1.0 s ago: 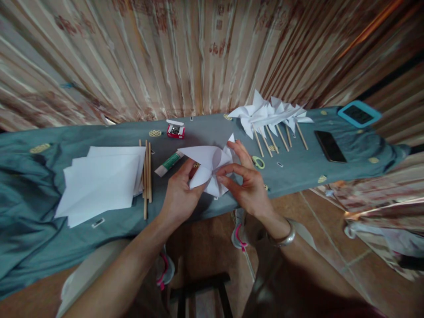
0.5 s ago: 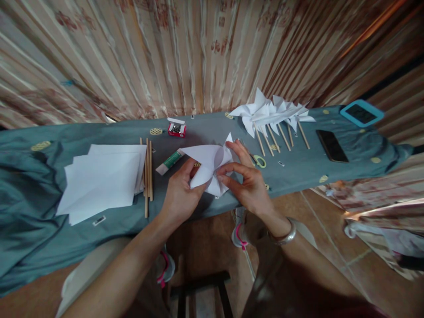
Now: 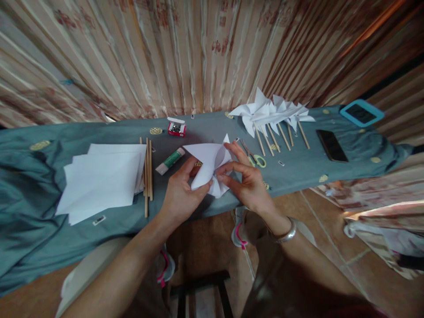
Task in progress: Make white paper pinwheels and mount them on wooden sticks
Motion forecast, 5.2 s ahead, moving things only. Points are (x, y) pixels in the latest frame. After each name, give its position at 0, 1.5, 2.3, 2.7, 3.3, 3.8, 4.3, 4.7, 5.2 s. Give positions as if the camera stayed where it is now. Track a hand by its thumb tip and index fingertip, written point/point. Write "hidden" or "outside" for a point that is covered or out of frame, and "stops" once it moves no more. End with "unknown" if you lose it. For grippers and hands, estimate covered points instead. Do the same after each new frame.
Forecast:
left hand: (212, 181)/(209, 159) (211, 184)/(208, 163) (213, 177)/(211, 168) (212, 174)/(214, 173) (214, 178)/(213, 173) (210, 179)/(207, 175) (209, 178)/(208, 175) (211, 180)/(208, 177) (212, 178)/(208, 173)

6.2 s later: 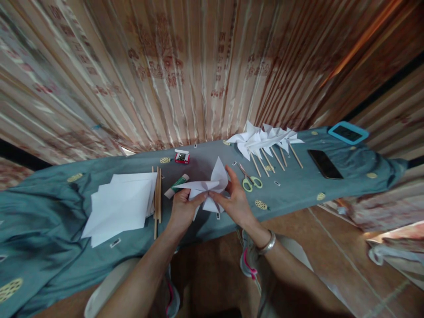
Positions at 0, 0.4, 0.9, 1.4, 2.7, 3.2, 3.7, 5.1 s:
white paper pinwheel: (208, 188) (209, 189) (210, 191) (210, 191) (212, 194) (218, 191) (220, 191) (236, 206)
wooden stick: (160, 195) (160, 195) (160, 195) (160, 195) (160, 195) (160, 195) (161, 199) (198, 211)
left hand: (209, 193)/(205, 191) (209, 194)/(205, 192) (209, 195)/(206, 193) (209, 195)/(205, 195) (211, 199)/(207, 196) (187, 183)/(191, 181) (164, 183)/(166, 178) (208, 184)/(210, 187)
right hand: (210, 193)/(226, 166) (210, 193)/(219, 172) (210, 193)/(218, 174) (211, 193)/(218, 175) (211, 194)/(216, 183) (217, 190)/(223, 179) (221, 191)/(225, 180) (235, 206)/(229, 190)

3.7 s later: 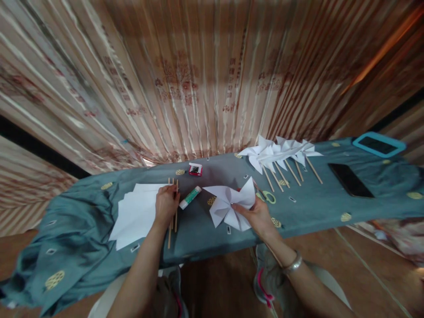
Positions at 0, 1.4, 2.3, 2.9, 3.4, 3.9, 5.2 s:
white paper pinwheel: (231, 204) (247, 222) (233, 225) (223, 250) (221, 246) (222, 242) (223, 239)
wooden stick: (176, 208) (210, 223) (227, 207) (228, 225) (228, 222) stops
left hand: (180, 193)/(181, 188) (220, 198)/(222, 201) (231, 212)/(231, 212) (231, 227)/(235, 225) (230, 225)/(229, 227) (231, 226)/(232, 223) (229, 230)/(232, 222)
right hand: (232, 204)/(236, 194) (246, 222)/(240, 205) (237, 225)/(238, 214) (243, 244)/(232, 233) (241, 242)/(233, 229) (242, 240)/(233, 228) (243, 234)/(235, 227)

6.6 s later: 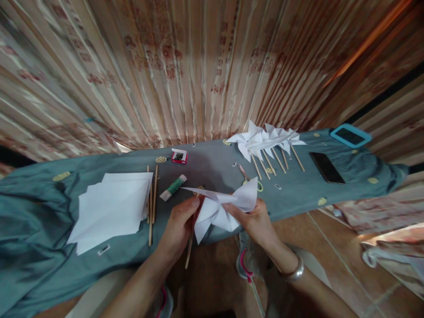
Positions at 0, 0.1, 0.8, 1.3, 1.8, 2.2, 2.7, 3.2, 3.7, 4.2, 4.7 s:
white paper pinwheel: (220, 207) (221, 206) (217, 211) (220, 220) (210, 232) (211, 231) (212, 238) stops
wooden stick: (192, 233) (194, 228) (195, 219) (196, 233) (211, 208) (216, 210) (219, 216) (217, 212) (219, 218) (218, 212) (217, 212)
left hand: (203, 199)/(211, 202) (209, 208)/(214, 199) (219, 215)/(212, 201) (208, 203)/(212, 196) (216, 210)/(214, 211) (216, 216)/(217, 212) (218, 221)/(217, 217) (215, 218)/(220, 213) (217, 221)/(217, 221) (216, 219)/(221, 210) (218, 217)/(220, 216)
right hand: (224, 207)/(225, 206) (223, 206)/(225, 206) (219, 209)/(223, 209) (226, 215)/(225, 214) (226, 222)/(220, 223) (229, 222)/(220, 221) (231, 230)/(223, 223) stops

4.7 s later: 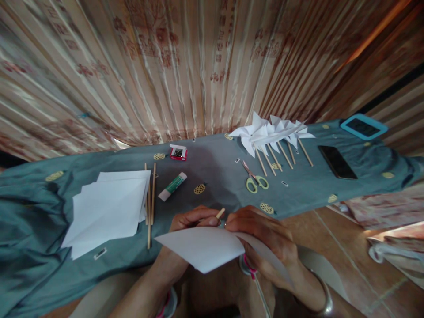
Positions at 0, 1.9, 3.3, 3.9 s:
left hand: (221, 221)/(223, 219) (217, 229)/(224, 222) (222, 224)/(221, 229) (220, 224)/(224, 224)
right hand: (237, 239)/(227, 232) (238, 229)/(226, 230) (237, 236)/(226, 232) (236, 233)/(225, 230)

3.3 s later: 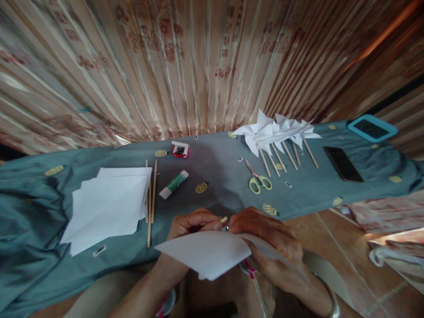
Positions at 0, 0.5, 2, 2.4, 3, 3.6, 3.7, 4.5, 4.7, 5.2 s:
white paper pinwheel: (216, 251) (217, 249) (218, 250) (217, 249) (219, 249) (220, 247) (221, 246) (218, 214) stops
left hand: (225, 226)/(224, 230) (223, 226)/(228, 225) (223, 226)/(230, 222) unknown
right hand: (242, 240)/(231, 235) (242, 237)/(230, 233) (242, 238)/(228, 232) (243, 237)/(230, 232) (243, 235)/(230, 231) (243, 236)/(233, 233) (242, 231)/(231, 231) (219, 211)/(222, 211) (218, 210)/(220, 203) (219, 212)/(221, 215)

